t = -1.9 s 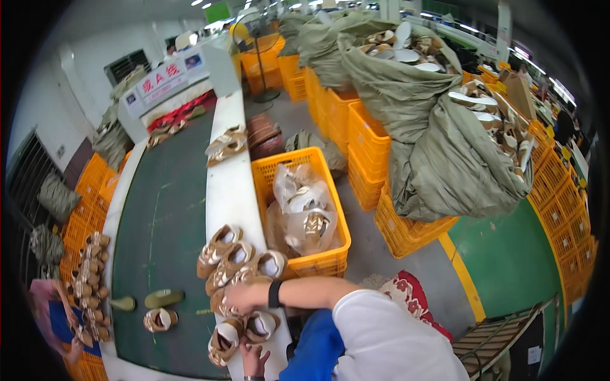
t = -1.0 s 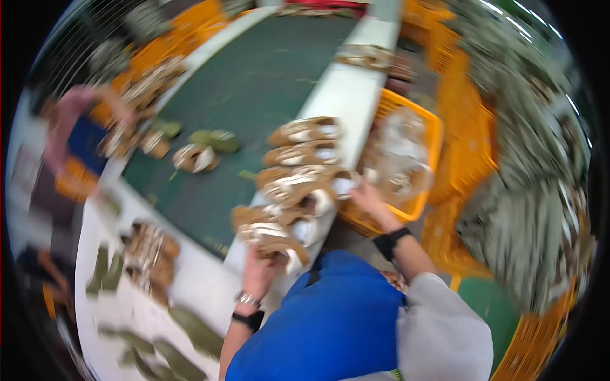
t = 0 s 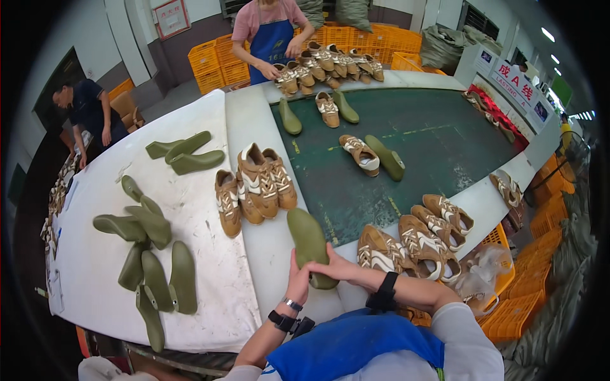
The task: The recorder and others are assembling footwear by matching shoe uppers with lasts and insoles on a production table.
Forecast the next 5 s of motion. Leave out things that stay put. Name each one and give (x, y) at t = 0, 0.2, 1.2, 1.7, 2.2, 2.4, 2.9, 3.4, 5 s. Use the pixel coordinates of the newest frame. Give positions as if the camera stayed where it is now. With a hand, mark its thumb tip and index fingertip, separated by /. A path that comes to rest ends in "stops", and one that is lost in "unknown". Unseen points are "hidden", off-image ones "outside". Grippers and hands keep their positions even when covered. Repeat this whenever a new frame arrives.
green shoe last: (310, 246) (326, 197) (346, 186) stops
green shoe last: (182, 276) (182, 276) (211, 285) (316, 260) stops
bunch of brown shoe uppers: (255, 189) (255, 189) (255, 189) (255, 189) (260, 187) (253, 191) (308, 186) (401, 256) (399, 264)
left hand: (312, 263)/(297, 248) (336, 220)/(325, 206) (209, 298)/(198, 291) (266, 236)/(244, 216) (244, 189)/(220, 186) (240, 193)/(222, 191) (294, 225)/(290, 205) (362, 274)/(376, 263) (356, 289)/(357, 261)
right hand: (309, 265)/(321, 244) (327, 209)/(330, 209) (380, 285)/(372, 273) (390, 285)/(377, 271) (285, 173)/(301, 172) (259, 187)/(263, 186) (338, 226)/(326, 190) (429, 242)/(417, 228) (447, 244)/(451, 231)

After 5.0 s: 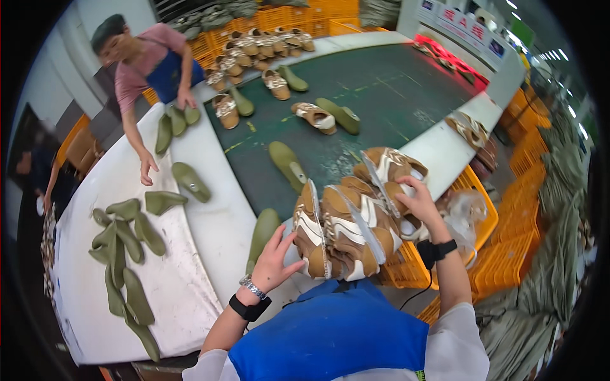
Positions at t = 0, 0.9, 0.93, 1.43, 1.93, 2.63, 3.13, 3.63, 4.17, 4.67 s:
green shoe last: (262, 238) (262, 238) (262, 238) (262, 238) (262, 238) (262, 238) (257, 244) (264, 250) stops
green shoe last: (191, 181) (191, 181) (191, 181) (191, 181) (191, 181) (191, 181) (191, 181) (191, 181) (199, 194) (238, 254)
bunch of brown shoe uppers: (343, 229) (310, 235) (311, 234) (315, 235) (320, 238) (356, 208) stops
brown and white shoe upper: (391, 179) (239, 140) (243, 141) (256, 144) stops
brown and white shoe upper: (309, 231) (273, 231) (274, 231) (271, 231) (280, 234) (335, 226) (325, 231) (325, 231) (325, 231) (318, 226)
left hand: (302, 262)/(295, 233) (281, 276)/(281, 249) (282, 278)/(282, 252) (293, 281)/(279, 253) (282, 264)/(267, 244) (344, 253)/(317, 232) (284, 265)/(268, 244) (260, 266)/(248, 242) (215, 205)/(210, 201) (256, 278)/(250, 268)
right hand: (397, 196)/(399, 182) (250, 160)/(244, 157) (253, 164)/(246, 161) (269, 188)/(261, 186) (358, 257)/(362, 220) (389, 194)/(389, 178) (338, 286)/(330, 273) (317, 282)/(295, 276) (304, 278)/(273, 275) (331, 249)/(327, 230)

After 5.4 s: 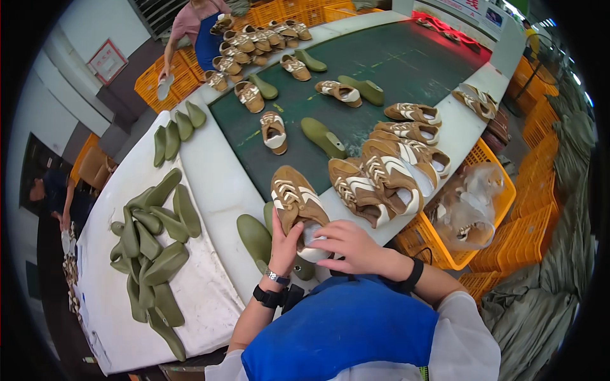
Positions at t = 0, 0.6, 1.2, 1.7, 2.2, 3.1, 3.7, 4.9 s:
green shoe last: (300, 265) (284, 235) (267, 182) (284, 172) stops
green shoe last: (257, 243) (257, 243) (257, 243) (265, 248) (290, 240) (289, 226) stops
brown and white shoe upper: (298, 208) (328, 220) (327, 219) (333, 216) (329, 218) (285, 212) (298, 215) (279, 247)
left hand: (303, 226)/(278, 204) (309, 272)/(293, 248) (288, 194)/(275, 181) (276, 255)/(263, 239) (301, 249)/(289, 238) (306, 239)/(304, 224) (309, 235)/(313, 223) (278, 249)/(288, 253)
right hand: (321, 264)/(314, 247) (348, 259)/(348, 249) (347, 259)/(348, 250) (350, 254)/(343, 241) (347, 259)/(334, 244) (322, 270)/(304, 254) (327, 273)/(320, 256) (309, 285)/(297, 270)

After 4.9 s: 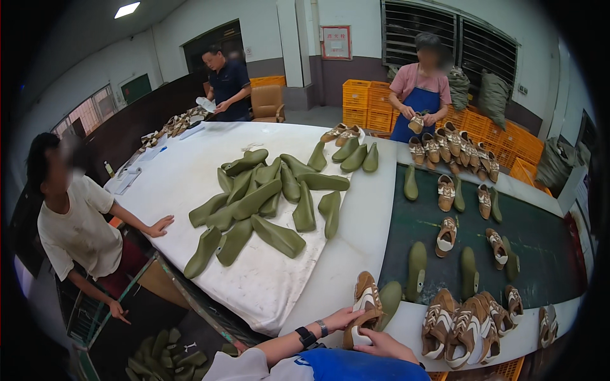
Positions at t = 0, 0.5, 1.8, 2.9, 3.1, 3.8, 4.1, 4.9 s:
brown and white shoe upper: (364, 308) (364, 309) (407, 310) stops
left hand: (365, 309)/(364, 317) (304, 221)/(288, 203) (373, 339)/(384, 319) stops
right hand: (355, 348)/(357, 332) (357, 348)/(358, 333) (388, 342)/(396, 334) stops

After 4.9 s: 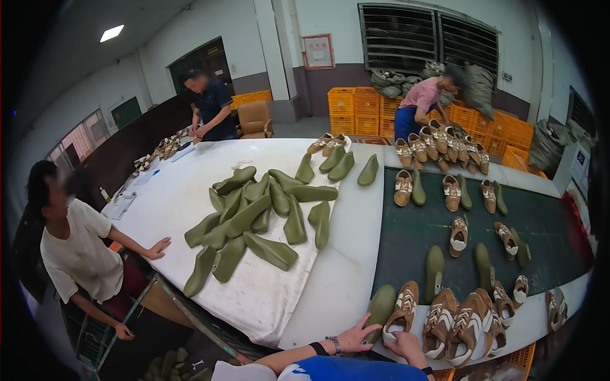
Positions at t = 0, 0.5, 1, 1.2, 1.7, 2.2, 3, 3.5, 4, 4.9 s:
green shoe last: (378, 311) (377, 312) (392, 291) (395, 271) (389, 257) (388, 258) (389, 262) stops
brown and white shoe upper: (401, 311) (400, 310) (409, 311) (410, 310) (419, 262) (412, 229) stops
green shoe last: (319, 224) (319, 224) (319, 224) (319, 224) (319, 224) (319, 224) (320, 222) (340, 298) (344, 235) (336, 201)
green shoe last: (271, 251) (271, 251) (271, 251) (271, 251) (271, 251) (271, 251) (271, 251) (271, 251) (272, 252) (345, 267)
green shoe last: (295, 221) (295, 221) (295, 221) (295, 221) (295, 221) (295, 221) (295, 221) (295, 221) (295, 221) (290, 209)
left hand: (371, 346)/(381, 326) (369, 346)/(379, 326) (377, 315)/(385, 302) (394, 285)/(397, 274) (387, 282)/(391, 271) (387, 287)/(391, 276) (327, 245)/(318, 245) (316, 291)/(326, 277) (259, 257)/(266, 242) (307, 234)/(296, 216)
right hand: (384, 345)/(392, 336) (383, 345)/(391, 328) (381, 348)/(389, 334) (379, 351)/(386, 339) (397, 307)/(405, 295) (408, 262)/(409, 244) (386, 289)/(397, 271) (356, 299)/(363, 282) (347, 258)/(353, 238) (347, 294)/(352, 279)

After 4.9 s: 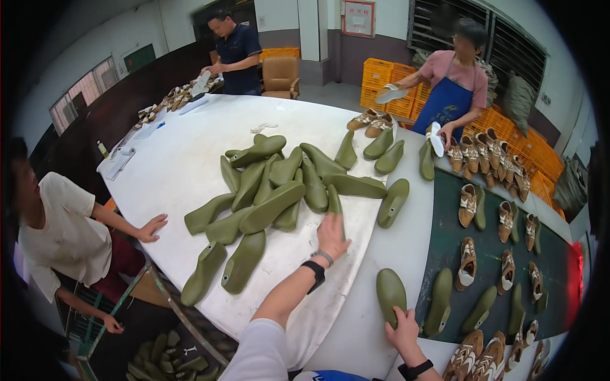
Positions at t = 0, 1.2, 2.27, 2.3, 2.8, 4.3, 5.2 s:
green shoe last: (392, 295) (397, 304) (398, 302) (397, 302) (397, 299) (399, 302) (404, 301)
green shoe last: (334, 205) (369, 311) (370, 305) (369, 305) (371, 304) (373, 304) (379, 303)
green shoe last: (244, 261) (251, 246) (347, 302) stops
green shoe last: (203, 273) (203, 273) (221, 265) (223, 268) (316, 300) (324, 292) (324, 292)
green shoe last: (272, 207) (272, 207) (272, 207) (272, 207) (272, 207) (296, 295) (364, 219)
left hand: (349, 240)/(340, 216) (253, 259)/(239, 239) (224, 268)/(215, 260) (226, 271)/(217, 263) (318, 319)/(334, 309) (303, 314)/(299, 289) (343, 209)/(340, 192)
right hand: (388, 326)/(396, 310) (367, 330)/(383, 317) (370, 326)/(383, 317) (370, 327)/(383, 317) (374, 325)/(386, 316) (370, 326)/(383, 318) (370, 329)/(386, 320)

